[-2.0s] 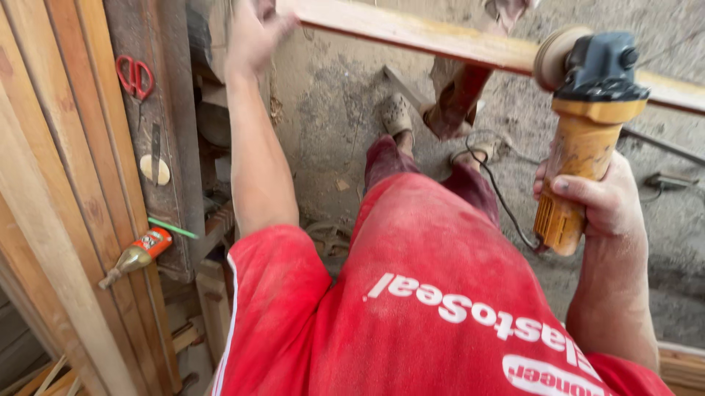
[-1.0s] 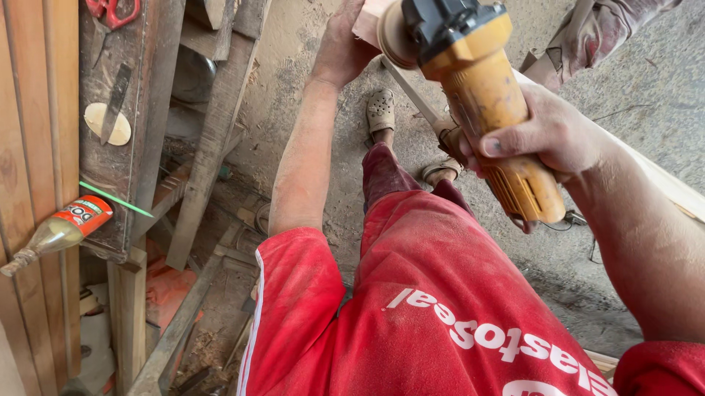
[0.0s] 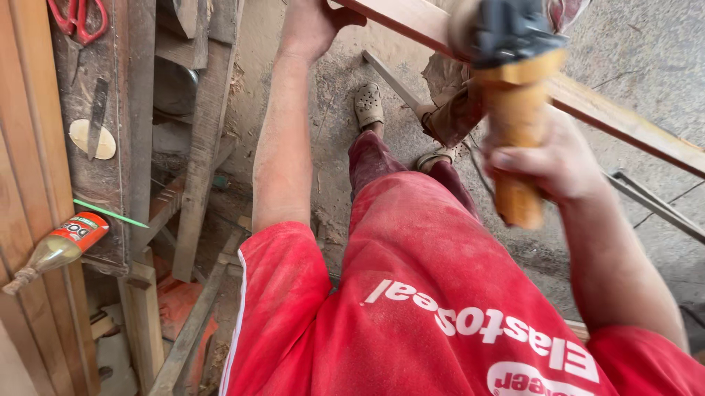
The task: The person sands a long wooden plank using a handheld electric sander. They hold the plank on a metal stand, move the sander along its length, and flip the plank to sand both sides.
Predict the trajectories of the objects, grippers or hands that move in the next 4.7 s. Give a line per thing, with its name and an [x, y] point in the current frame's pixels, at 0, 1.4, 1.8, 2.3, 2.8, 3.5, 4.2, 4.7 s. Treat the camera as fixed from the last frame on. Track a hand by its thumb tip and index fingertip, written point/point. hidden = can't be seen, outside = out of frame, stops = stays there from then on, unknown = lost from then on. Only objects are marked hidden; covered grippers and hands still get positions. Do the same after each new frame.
yellow electric sander: [515, 105] [395, 62] [506, 119] [594, 178] [582, 175] [573, 164] [675, 230] [704, 263]
long wooden plank: [573, 97] hidden [573, 95] [539, 82] [469, 44] [479, 47] [511, 72] [514, 66]
right hand: [498, 161]/[492, 131] [380, 109]/[389, 73] [483, 160]/[491, 130] [564, 202]/[569, 179] [554, 196]/[565, 171] [547, 188]/[560, 162] [665, 231]/[666, 214] outside

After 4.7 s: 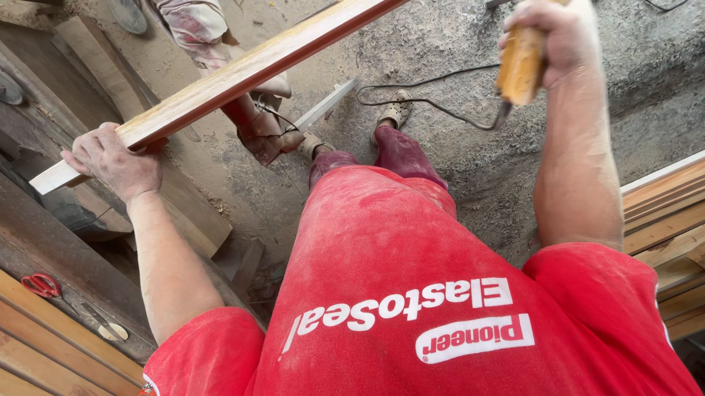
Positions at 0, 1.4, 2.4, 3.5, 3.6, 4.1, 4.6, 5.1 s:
yellow electric sander: [527, 46] [349, 100] [471, 38] outside outside outside outside outside
long wooden plank: [259, 66] [204, 103] [299, 47] outside outside outside outside outside
left hand: [148, 145]/[121, 137] [128, 154]/[114, 124] [307, 80]/[251, 17] [336, 41]/[316, 19] [338, 39]/[315, 19] [338, 43]/[315, 22] outside outside
right hand: [517, 20]/outside [340, 132]/[340, 106] [458, 70]/[459, 44] outside outside outside outside outside

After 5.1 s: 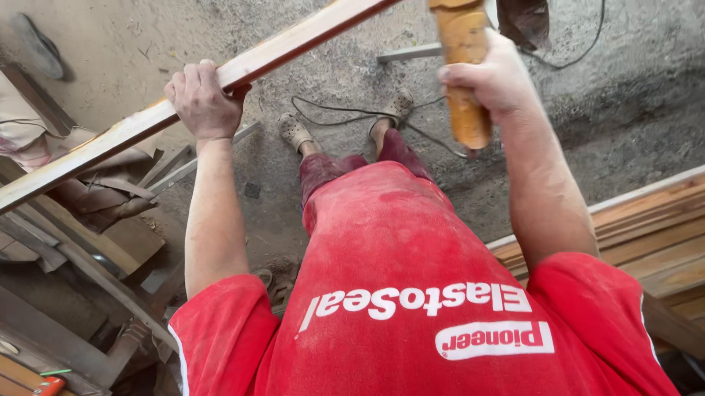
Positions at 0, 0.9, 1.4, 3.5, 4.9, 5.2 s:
yellow electric sander: [464, 49] [445, 47] outside outside outside outside
long wooden plank: [242, 68] [252, 73] [283, 50] outside [344, 28] [346, 25]
left hand: [247, 81]/[214, 77] [253, 89]/[214, 82] [249, 86]/[209, 80] [375, 16]/outside [373, 12]/outside [397, 1]/outside
right hand: [441, 77]/[447, 47] [437, 90]/[439, 57] [513, 35]/[515, 13] outside/[700, 52] outside [586, 29]/outside

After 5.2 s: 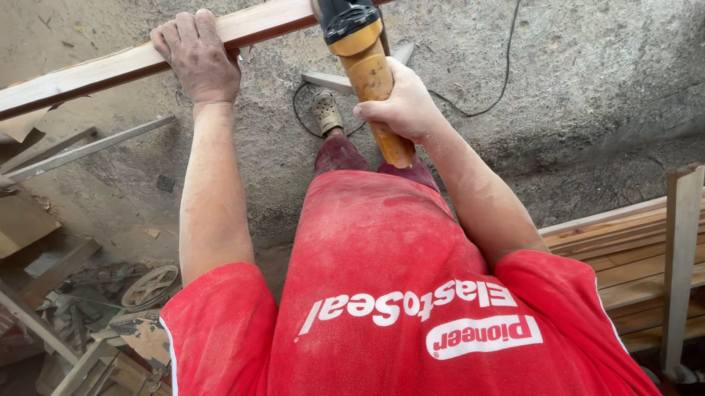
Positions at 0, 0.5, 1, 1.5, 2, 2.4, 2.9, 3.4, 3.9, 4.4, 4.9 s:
yellow electric sander: [369, 72] [521, 32] [440, 47] [606, 22] [396, 58] [398, 52] [651, 6] outside outside outside outside
long wooden plank: [171, 52] [198, 44] [206, 42] [206, 38] [187, 43] [209, 37] outside outside outside outside outside
left hand: [238, 37]/[208, 21] [214, 43]/[204, 13] [220, 43]/[210, 30] [199, 50]/[205, 24] [210, 41]/[208, 12] [213, 39]/[212, 18] [243, 56]/[209, 16] outside outside outside outside
right hand: [358, 110]/[361, 71] [492, 53]/[507, 31] [422, 81]/[431, 46] [584, 25]/[587, 9] [381, 90]/[387, 59] [388, 87]/[392, 59] [624, 36]/[624, 20] outside [692, 20]/outside outside outside

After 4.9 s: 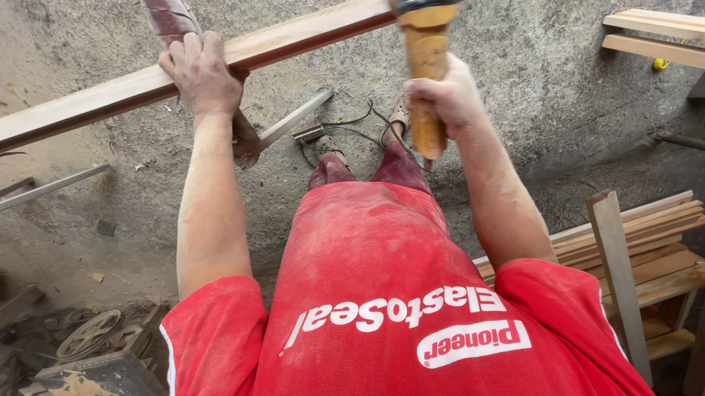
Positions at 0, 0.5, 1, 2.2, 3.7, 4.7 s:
yellow electric sander: [426, 57] [619, 9] [570, 16] outside [486, 42] [579, 24]
long wooden plank: [204, 68] [250, 49] [269, 47] [284, 52] [235, 54] [222, 61]
left hand: [213, 63]/[218, 45] [225, 73]/[211, 55] [212, 84]/[198, 64] [212, 78]/[197, 65] [211, 76]/[206, 60] [221, 70]/[214, 52]
right hand: [411, 81]/[419, 58] [601, 25]/[597, 13] [561, 50]/[557, 29] outside [471, 75]/[473, 48] [549, 37]/[548, 24]

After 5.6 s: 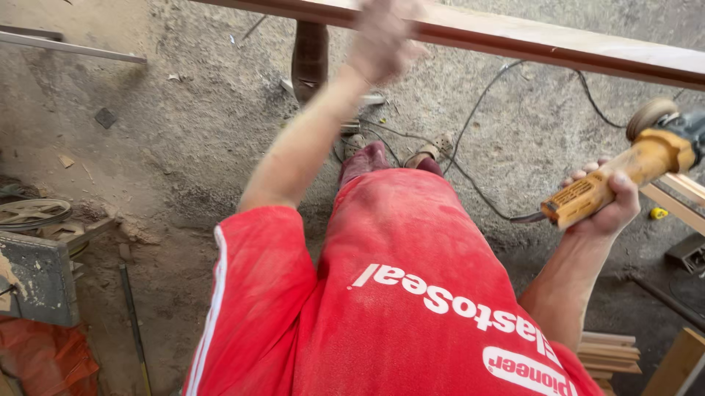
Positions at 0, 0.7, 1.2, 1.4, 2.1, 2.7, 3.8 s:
yellow electric sander: [633, 165] [644, 165] outside outside outside [695, 262] [656, 211]
long wooden plank: [463, 31] [463, 31] [418, 15] [421, 24] [449, 27] outside outside
left hand: [427, 45]/[421, 7] [542, 226]/[546, 220] [551, 84]/[587, 39] [547, 38]/[566, 14] [555, 33]/[558, 8] [560, 10]/outside [506, 54]/[530, 5]
right hand: [617, 172]/[608, 152] [597, 176]/[600, 150] outside outside outside outside/[691, 249] [675, 207]/[653, 195]

